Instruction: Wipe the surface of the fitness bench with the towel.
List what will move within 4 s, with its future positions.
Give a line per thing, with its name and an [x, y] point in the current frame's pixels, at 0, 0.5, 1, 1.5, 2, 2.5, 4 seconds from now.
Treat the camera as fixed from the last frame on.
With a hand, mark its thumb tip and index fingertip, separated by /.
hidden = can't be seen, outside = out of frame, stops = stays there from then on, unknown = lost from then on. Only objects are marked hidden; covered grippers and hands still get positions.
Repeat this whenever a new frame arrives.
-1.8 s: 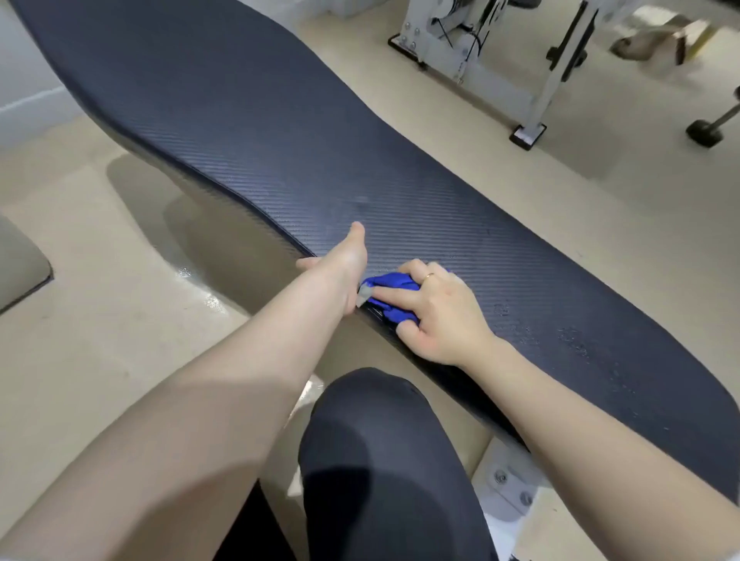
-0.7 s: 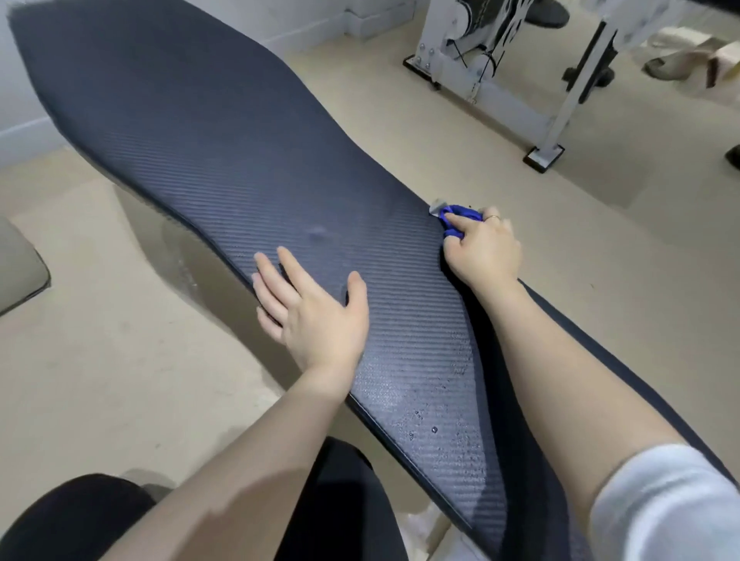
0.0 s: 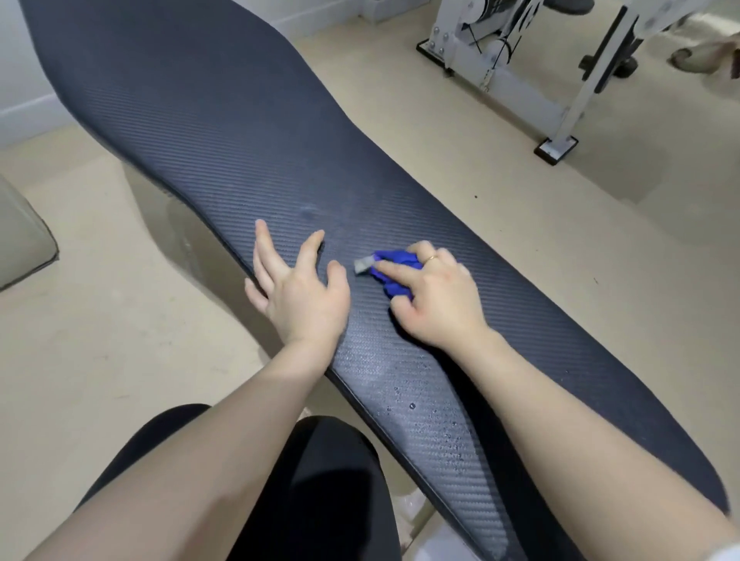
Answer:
blue towel: [395, 268] [380, 325] [421, 322] [437, 318] [447, 320] [461, 320] [525, 342]
left hand: [334, 263]/[323, 234] [306, 270]/[294, 220] [322, 314]/[276, 320] [325, 316]/[275, 315] [318, 318]/[272, 315] [311, 305]/[258, 305] [405, 387]/[350, 364]
right hand: [395, 288]/[376, 262] [380, 346]/[359, 312] [413, 341]/[408, 304] [424, 339]/[422, 300] [437, 339]/[433, 305] [459, 342]/[440, 307] [536, 360]/[493, 338]

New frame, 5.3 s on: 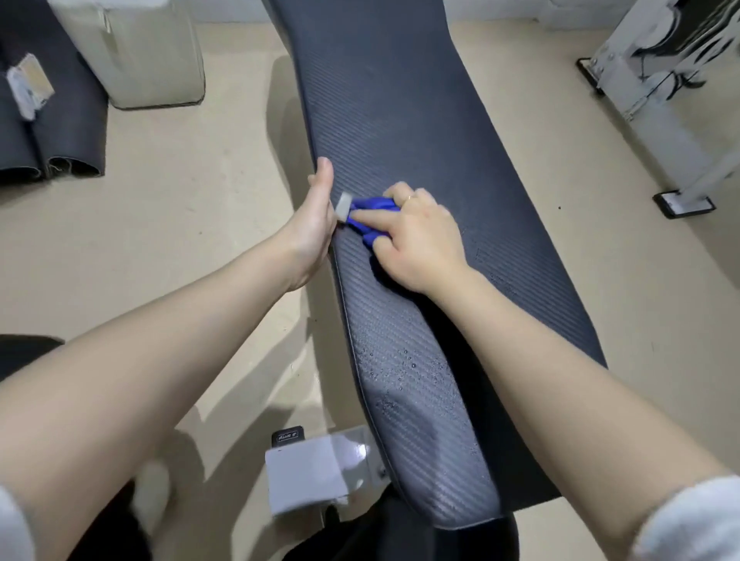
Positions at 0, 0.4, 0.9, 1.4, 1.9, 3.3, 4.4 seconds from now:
blue towel: [372, 216] [375, 279] [438, 279] [445, 296] [434, 335] [553, 427] [474, 299]
left hand: [334, 160]/[338, 167] [349, 155]/[325, 177] [346, 194]/[319, 193] [373, 296]/[359, 275] [362, 291]/[329, 262] [315, 333]/[307, 320] [299, 342]/[347, 332]
right hand: [366, 229]/[345, 210] [378, 293]/[354, 268] [428, 293]/[423, 254] [431, 316]/[437, 278] [424, 348]/[429, 311] [567, 471]/[519, 410] [468, 324]/[462, 296]

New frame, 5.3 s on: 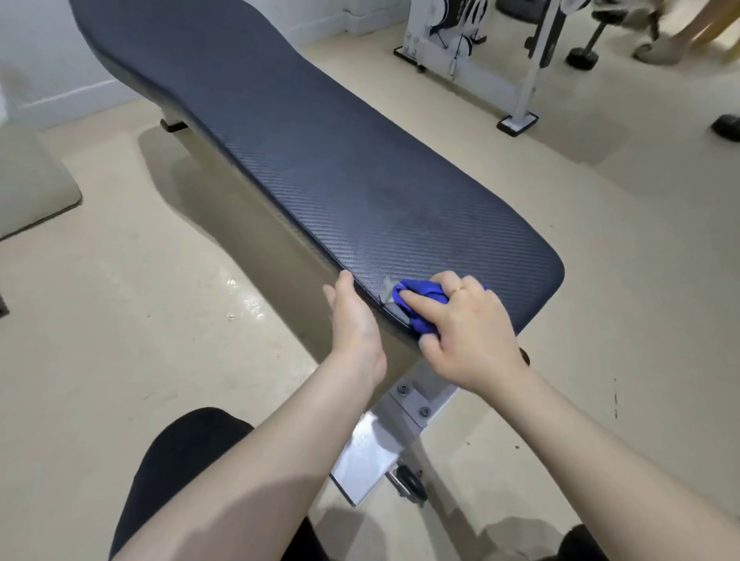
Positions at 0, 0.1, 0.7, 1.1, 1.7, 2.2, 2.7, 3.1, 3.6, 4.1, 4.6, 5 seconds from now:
blue towel: [420, 301] [435, 337] [541, 348] [513, 352] [562, 290] [565, 276] [474, 178] [478, 179] [483, 181] [488, 182] [419, 141] [410, 132]
left hand: [348, 264]/[345, 272] [363, 263]/[356, 274] [355, 280]/[319, 309] [473, 273]/[389, 330] [488, 223]/[407, 333] [499, 281]/[476, 331] [425, 174]/[427, 141] [417, 177]/[416, 159] [403, 162]/[409, 148] [405, 162]/[413, 144] [400, 125]/[411, 125] [344, 90]/[339, 101]
right hand: [425, 325]/[404, 295] [446, 364]/[414, 333] [542, 343]/[550, 336] [523, 334]/[534, 326] [554, 292]/[572, 273] [554, 256]/[538, 250] [485, 182]/[466, 180] [434, 142]/[425, 156] [458, 157]/[449, 178] [477, 185]/[482, 178] [422, 138]/[421, 144] [409, 136]/[406, 132]

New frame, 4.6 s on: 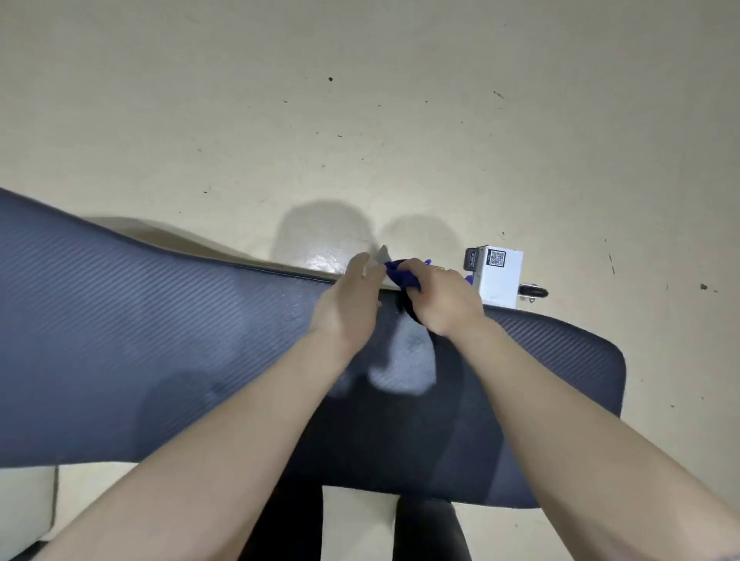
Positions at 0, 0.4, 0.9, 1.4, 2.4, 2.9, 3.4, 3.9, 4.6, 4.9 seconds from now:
blue towel: [404, 274] [396, 285] [290, 261] [254, 251] [222, 234] [68, 195] outside outside outside outside
left hand: [384, 292]/[380, 258] [266, 266]/[265, 272] [256, 263]/[236, 268] [226, 264]/[230, 262] [65, 202]/[66, 181] outside outside outside outside outside
right hand: [413, 281]/[402, 265] [407, 306]/[387, 280] [306, 276]/[285, 254] [276, 256]/[258, 238] [223, 238]/[219, 232] [70, 204]/[67, 194] outside outside outside outside

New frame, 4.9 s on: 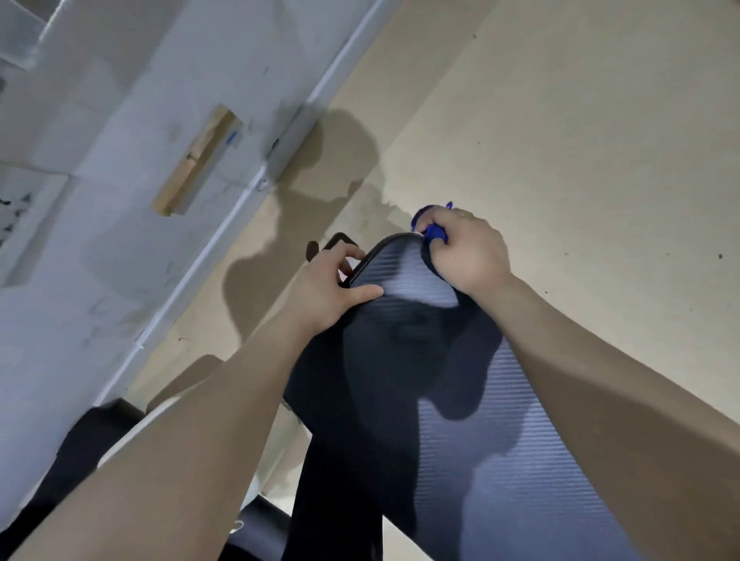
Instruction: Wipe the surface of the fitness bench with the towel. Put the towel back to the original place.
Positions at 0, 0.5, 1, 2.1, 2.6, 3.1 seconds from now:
blue towel: [431, 224] [269, 333] [266, 393] [251, 382] [316, 460] [330, 476]
left hand: [377, 285]/[363, 254] [253, 293]/[261, 279] [215, 337]/[228, 321] [229, 371]/[237, 351] [302, 432]/[315, 442] [310, 455]/[328, 461]
right hand: [443, 239]/[417, 229] [288, 331]/[270, 334] [252, 441]/[252, 440] [280, 393]/[273, 400] [309, 460]/[303, 447] [325, 480]/[324, 453]

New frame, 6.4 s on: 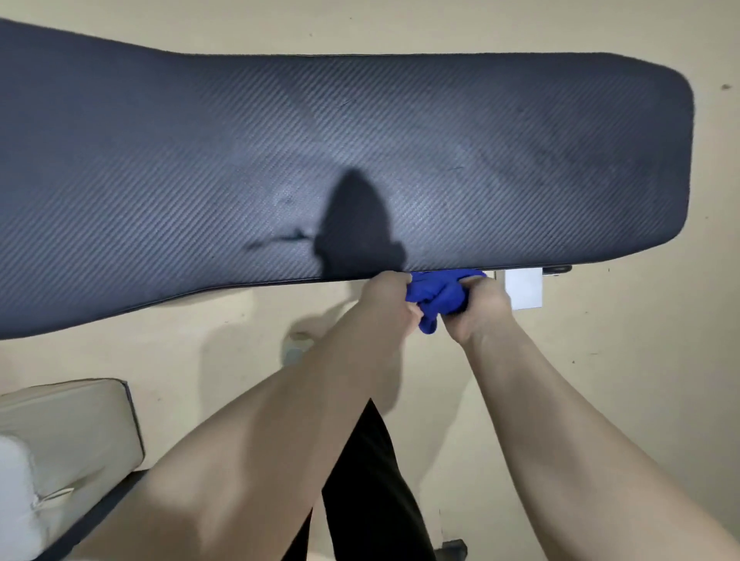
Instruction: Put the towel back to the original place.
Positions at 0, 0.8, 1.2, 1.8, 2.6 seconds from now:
blue towel: [441, 294] [661, 266] [699, 178] [706, 306] [136, 478]
right hand: [453, 291]/[451, 277] [680, 280]/[664, 256] [703, 184]/[696, 147] [717, 269]/[680, 268] [115, 407]/[92, 445]

